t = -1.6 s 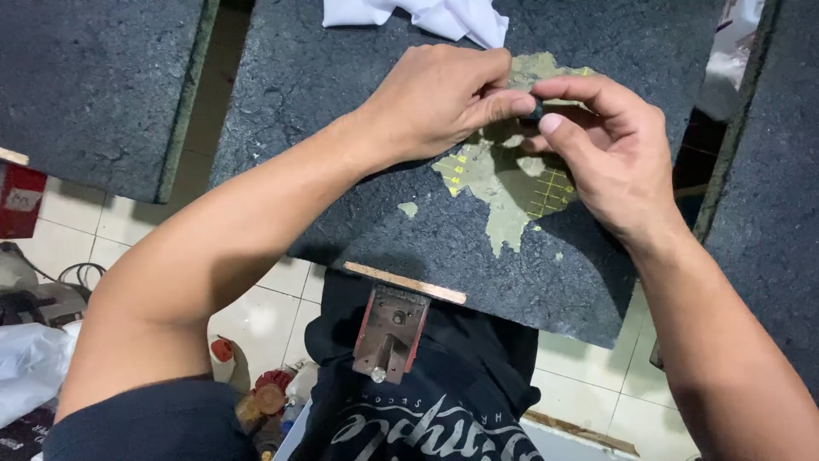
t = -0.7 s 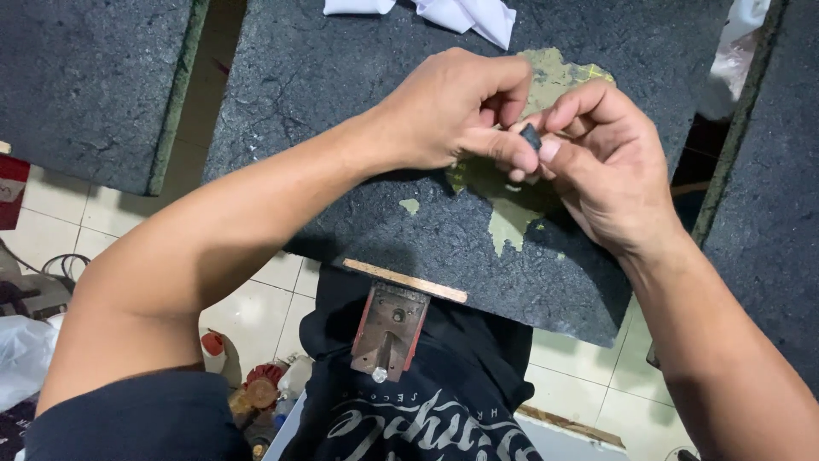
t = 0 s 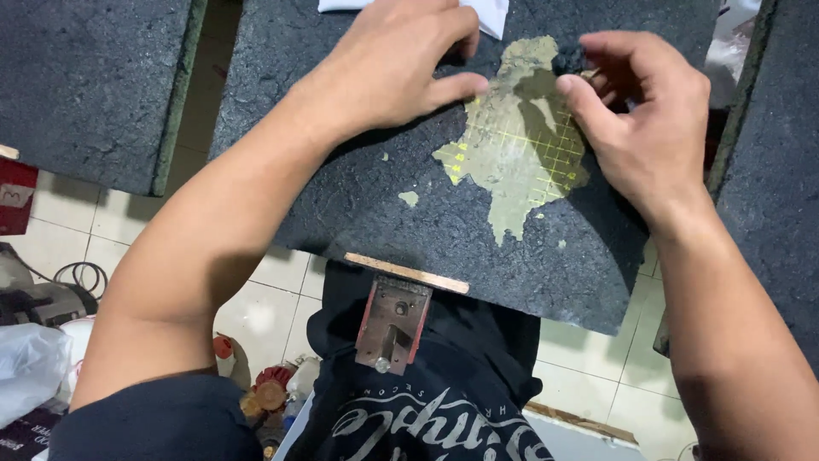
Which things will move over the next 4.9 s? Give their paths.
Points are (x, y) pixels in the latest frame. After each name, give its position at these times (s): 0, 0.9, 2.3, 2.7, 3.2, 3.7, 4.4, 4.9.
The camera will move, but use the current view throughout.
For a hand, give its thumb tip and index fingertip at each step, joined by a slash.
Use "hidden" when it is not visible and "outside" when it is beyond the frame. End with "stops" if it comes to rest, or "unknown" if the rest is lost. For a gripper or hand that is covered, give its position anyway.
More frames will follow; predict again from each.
black lump of peeled residue: (571, 59) (553, 65) (553, 65) (553, 65) (553, 65) (553, 65) (560, 72) (550, 87)
left hand: (482, 87)/(456, 55) (451, 86)/(484, 59) (460, 109)/(501, 60) (459, 117)/(452, 108) (469, 103)/(457, 94) (469, 85)/(465, 91) (477, 110)/(557, 76) (468, 124)/(559, 111)
right hand: (563, 76)/(583, 42) (571, 86)/(593, 23) (565, 102)/(580, 46) (560, 106)/(575, 47) (563, 106)/(593, 33) (553, 100)/(586, 28) (548, 90)/(558, 61) (537, 118)/(542, 65)

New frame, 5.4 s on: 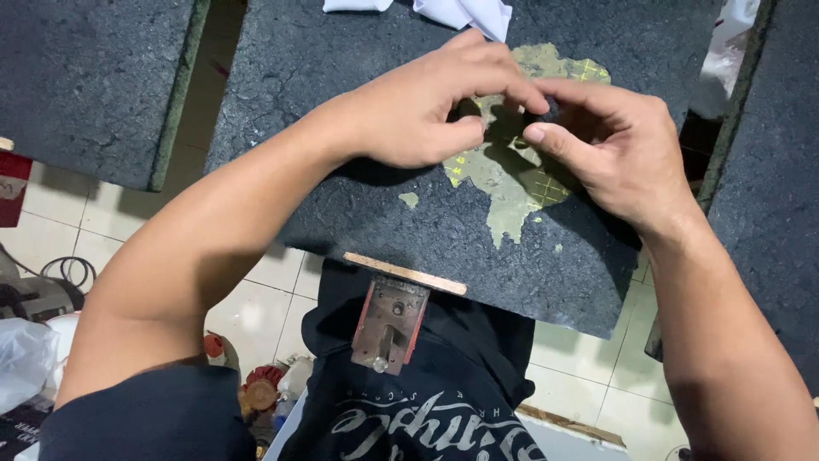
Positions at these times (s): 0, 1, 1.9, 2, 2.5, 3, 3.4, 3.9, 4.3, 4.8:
black lump of peeled residue: (540, 109) (538, 97) (543, 85) stops
left hand: (469, 126)/(540, 109) (488, 93)/(534, 81) (484, 84)/(468, 70) (483, 82)/(472, 67) (489, 98)/(474, 71) (481, 71)/(473, 63) (481, 78)/(472, 67) (476, 58)/(474, 63) (493, 83)/(480, 53) (502, 91)/(480, 46)
right hand: (525, 132)/(527, 85) (544, 109)/(540, 78) (547, 107)/(548, 92) (546, 106)/(548, 91) (538, 107)/(539, 95) (537, 111)/(541, 95) (532, 109)/(534, 95) (530, 112)/(535, 95) (530, 114)/(533, 95) (531, 120)/(535, 95)

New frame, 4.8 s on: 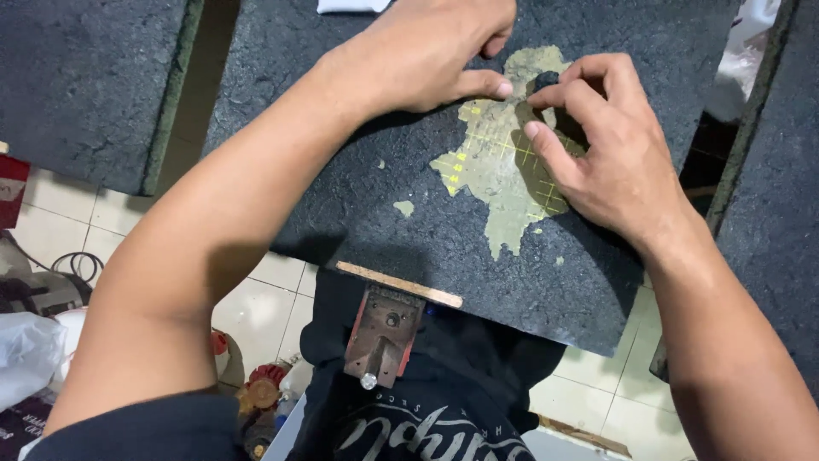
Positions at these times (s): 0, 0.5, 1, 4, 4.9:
left hand: (504, 96)/(481, 50) (506, 73)/(488, 56) (512, 81)/(491, 49) (482, 60)/(483, 65) unknown
right hand: (533, 128)/(537, 102) (535, 135)/(539, 105) (535, 140)/(539, 110) (528, 150)/(543, 116) (550, 122)/(564, 88)

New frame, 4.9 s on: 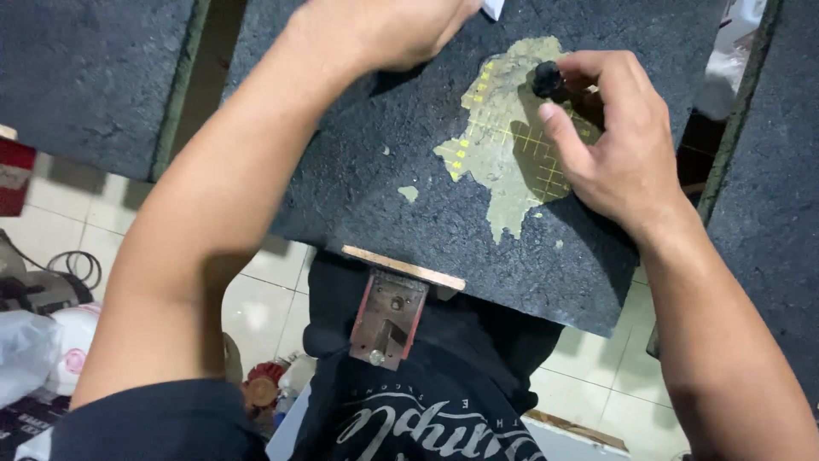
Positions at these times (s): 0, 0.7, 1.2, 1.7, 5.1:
right hand: (549, 104)/(562, 71) (522, 58)/(510, 31) (498, 51)/(494, 38) (497, 45)/(500, 44) (504, 28)/(498, 26)

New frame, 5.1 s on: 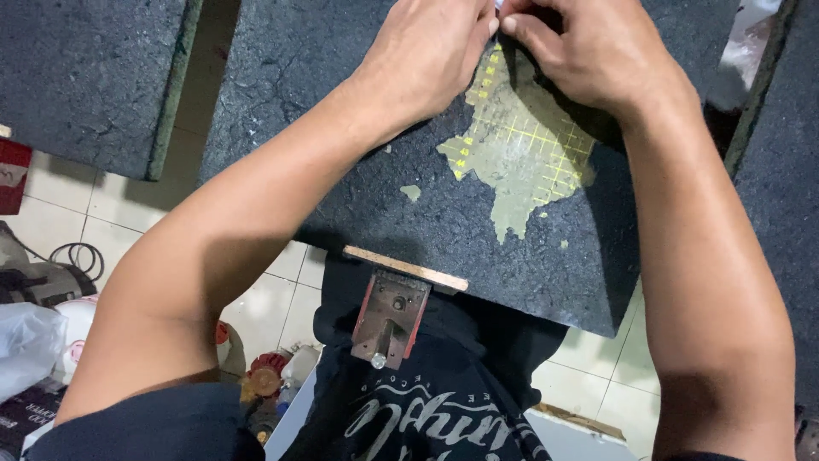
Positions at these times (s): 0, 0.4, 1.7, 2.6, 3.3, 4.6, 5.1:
left hand: (488, 19)/(477, 26) (516, 54)/(507, 11) (485, 15)/(485, 4) unknown
right hand: (512, 24)/(505, 22) (526, 2)/(528, 9) (525, 18)/(520, 18) outside outside outside/(553, 12) outside/(547, 3)

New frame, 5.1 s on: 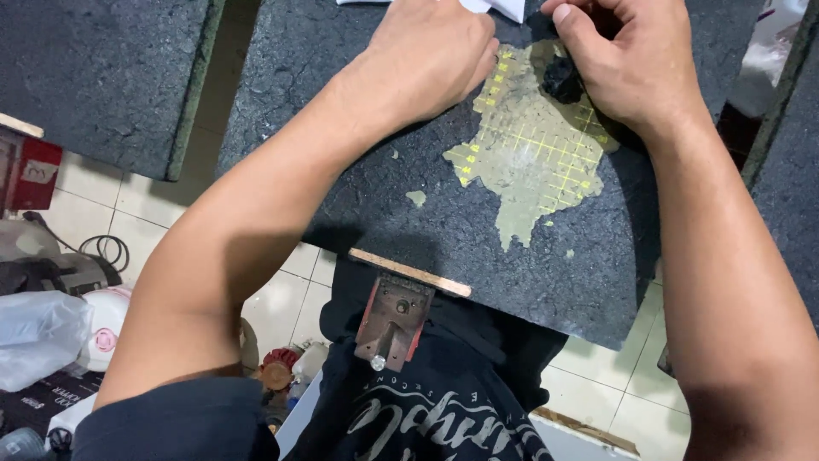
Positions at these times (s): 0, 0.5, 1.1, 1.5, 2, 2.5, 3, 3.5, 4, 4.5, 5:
left hand: (493, 44)/(461, 52) (497, 44)/(502, 28) (483, 65)/(475, 61) (485, 63)/(479, 60) (470, 68)/(465, 63) (477, 65)/(507, 35) (484, 73)/(478, 69) (475, 69)/(470, 68) (488, 66)/(482, 69) (490, 64)/(484, 71) (484, 62)/(477, 71)
right hand: (563, 8)/(554, 13) (562, 8)/(548, 10) (559, 8)/(548, 14) (567, 4)/(553, 14) (571, 6)/(559, 12) (566, 5)/(555, 12) (569, 6)/(557, 9) (572, 3)/(563, 6) (571, 2)/(561, 5) (570, 5)/(560, 9) (575, 7)/(601, 33)

